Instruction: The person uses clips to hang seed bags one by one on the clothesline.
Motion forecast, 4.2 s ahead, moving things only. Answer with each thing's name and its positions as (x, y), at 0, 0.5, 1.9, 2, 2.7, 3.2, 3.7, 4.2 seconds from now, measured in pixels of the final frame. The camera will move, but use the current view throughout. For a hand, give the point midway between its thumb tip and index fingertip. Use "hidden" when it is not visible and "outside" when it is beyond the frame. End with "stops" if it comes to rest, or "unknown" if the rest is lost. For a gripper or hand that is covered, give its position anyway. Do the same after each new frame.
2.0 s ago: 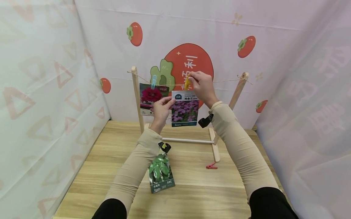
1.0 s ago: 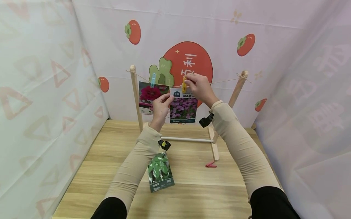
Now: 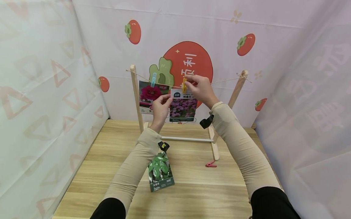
left hand: (172, 96) (169, 98) (165, 106) (163, 106) (158, 109) (159, 116) (157, 123) (155, 131)
right hand: (184, 79) (186, 80) (197, 101) (198, 102) (203, 112) (204, 120) (206, 129) (207, 138)

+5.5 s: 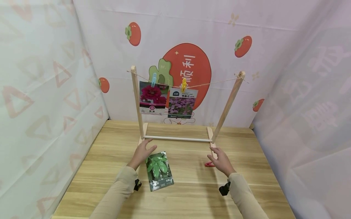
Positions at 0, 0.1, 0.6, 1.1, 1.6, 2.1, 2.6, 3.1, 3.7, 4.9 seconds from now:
left hand: (154, 143) (154, 144) (154, 149) (155, 154) (152, 158) (152, 161) (152, 162) (151, 164) (149, 165) (150, 161)
right hand: (209, 152) (210, 153) (211, 157) (211, 162) (212, 163) (212, 167) (213, 167) (213, 167) (213, 166) (213, 164)

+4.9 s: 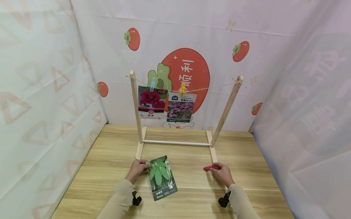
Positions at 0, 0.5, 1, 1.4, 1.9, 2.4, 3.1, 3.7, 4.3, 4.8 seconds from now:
green leaf seed bag: (162, 178) (160, 174) (158, 173) (156, 170) (155, 165) (154, 163) (154, 159) (153, 155) (153, 150) (154, 148)
red clip: (210, 167) (210, 166) (210, 165) (212, 162) (212, 156) (212, 151) (213, 146) (215, 143) (217, 139) (219, 134)
left hand: (149, 166) (147, 164) (147, 161) (147, 157) (146, 152) (145, 149) (144, 145) (144, 141) (143, 137) (144, 134)
right hand: (212, 168) (212, 166) (212, 165) (212, 162) (213, 156) (212, 151) (215, 145) (216, 141) (219, 137) (221, 133)

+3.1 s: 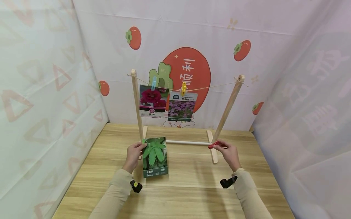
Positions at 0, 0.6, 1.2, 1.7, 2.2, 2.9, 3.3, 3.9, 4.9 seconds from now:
green leaf seed bag: (155, 158) (154, 154) (154, 149) (155, 147) (157, 142) (159, 138) (161, 133) (160, 125) (167, 118)
red clip: (214, 145) (216, 142) (218, 138) (219, 133) (220, 129) (221, 123) (225, 115) (226, 109) (230, 100)
left hand: (145, 144) (145, 140) (144, 136) (145, 133) (147, 130) (149, 125) (150, 121) (147, 112) (156, 106)
right hand: (216, 144) (217, 140) (219, 136) (222, 132) (222, 127) (224, 122) (229, 114) (230, 107) (234, 98)

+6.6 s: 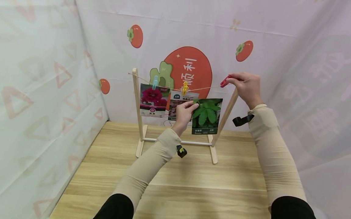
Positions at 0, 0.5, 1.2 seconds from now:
green leaf seed bag: (207, 116) (212, 113) (216, 108)
red clip: (225, 81) (222, 84) (220, 89)
left hand: (198, 103) (204, 99) (208, 96)
right hand: (230, 76) (224, 79) (221, 85)

